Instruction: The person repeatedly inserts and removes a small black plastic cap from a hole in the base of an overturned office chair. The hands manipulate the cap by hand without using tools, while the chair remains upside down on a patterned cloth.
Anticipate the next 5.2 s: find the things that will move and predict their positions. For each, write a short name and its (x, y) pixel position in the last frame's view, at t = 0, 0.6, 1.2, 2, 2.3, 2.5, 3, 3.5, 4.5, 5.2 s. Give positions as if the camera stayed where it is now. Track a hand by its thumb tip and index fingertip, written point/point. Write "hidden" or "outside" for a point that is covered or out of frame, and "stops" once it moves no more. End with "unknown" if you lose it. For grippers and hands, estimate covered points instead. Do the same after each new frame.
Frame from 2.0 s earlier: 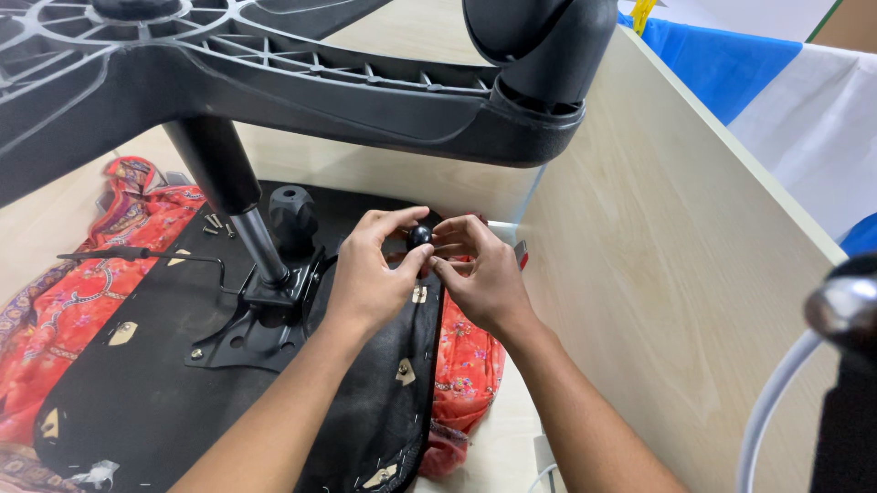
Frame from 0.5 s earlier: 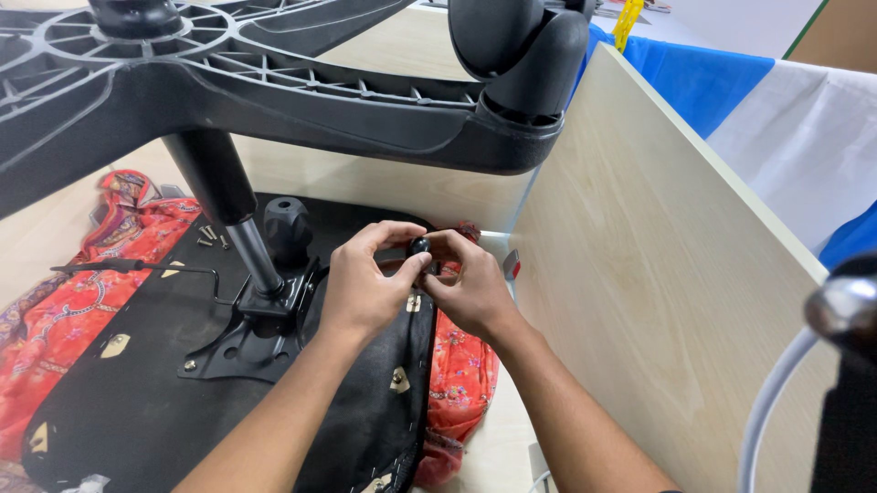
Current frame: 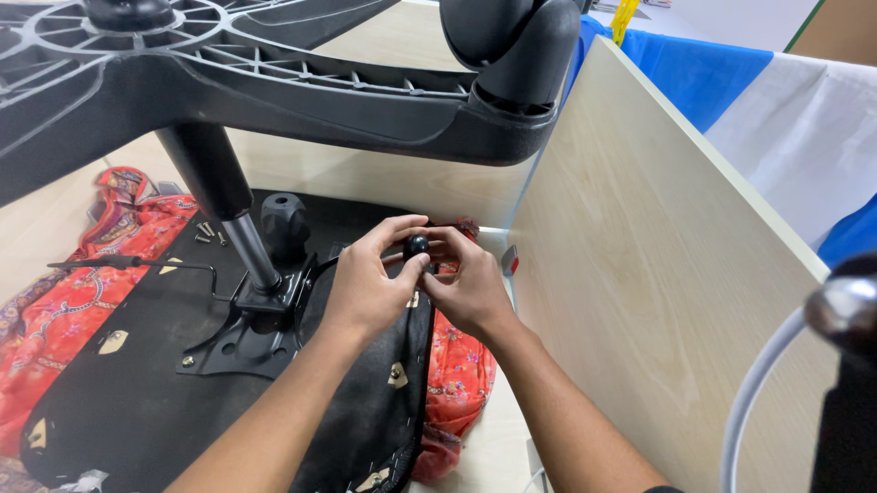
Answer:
small round black plastic cap: (417, 245) (411, 253) (407, 250) (419, 247) (415, 244) (414, 248) (408, 251) (403, 256) (412, 267) (405, 262)
left hand: (428, 257)/(423, 221) (427, 258)/(416, 236) (420, 260)/(413, 226) (421, 258)/(416, 236) (419, 250)/(419, 230) (428, 259)/(423, 233) (421, 260)/(430, 230) (419, 264)/(420, 226) (428, 273)/(412, 244) (418, 271)/(415, 247)
right hand: (419, 263)/(422, 232) (417, 265)/(423, 247) (415, 273)/(421, 240) (415, 266)/(424, 242) (415, 263)/(420, 232) (415, 266)/(420, 238) (417, 268)/(417, 237) (410, 275)/(413, 242) (419, 278)/(420, 258) (409, 280)/(414, 250)

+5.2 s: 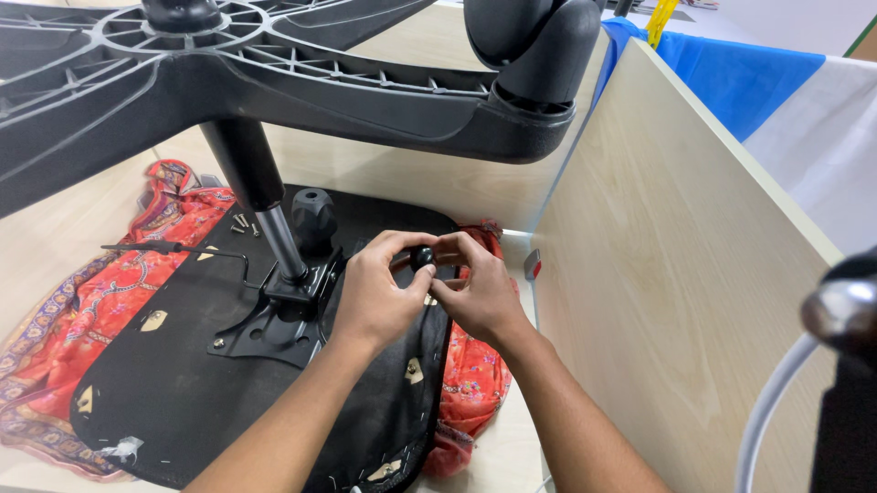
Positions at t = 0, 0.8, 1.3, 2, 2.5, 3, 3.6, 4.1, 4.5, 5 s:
small round black plastic cap: (422, 256) (426, 259) (422, 261) (432, 253) (424, 260) (426, 255) (425, 253) (427, 253) (442, 257) (431, 256)

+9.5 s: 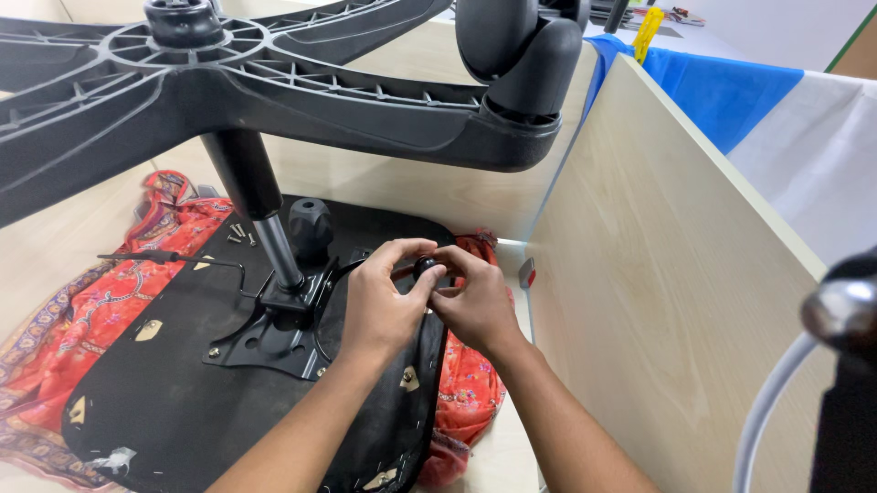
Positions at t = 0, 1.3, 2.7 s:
left hand: (445, 272)/(429, 253) (432, 266)/(422, 229) (437, 271)/(430, 241)

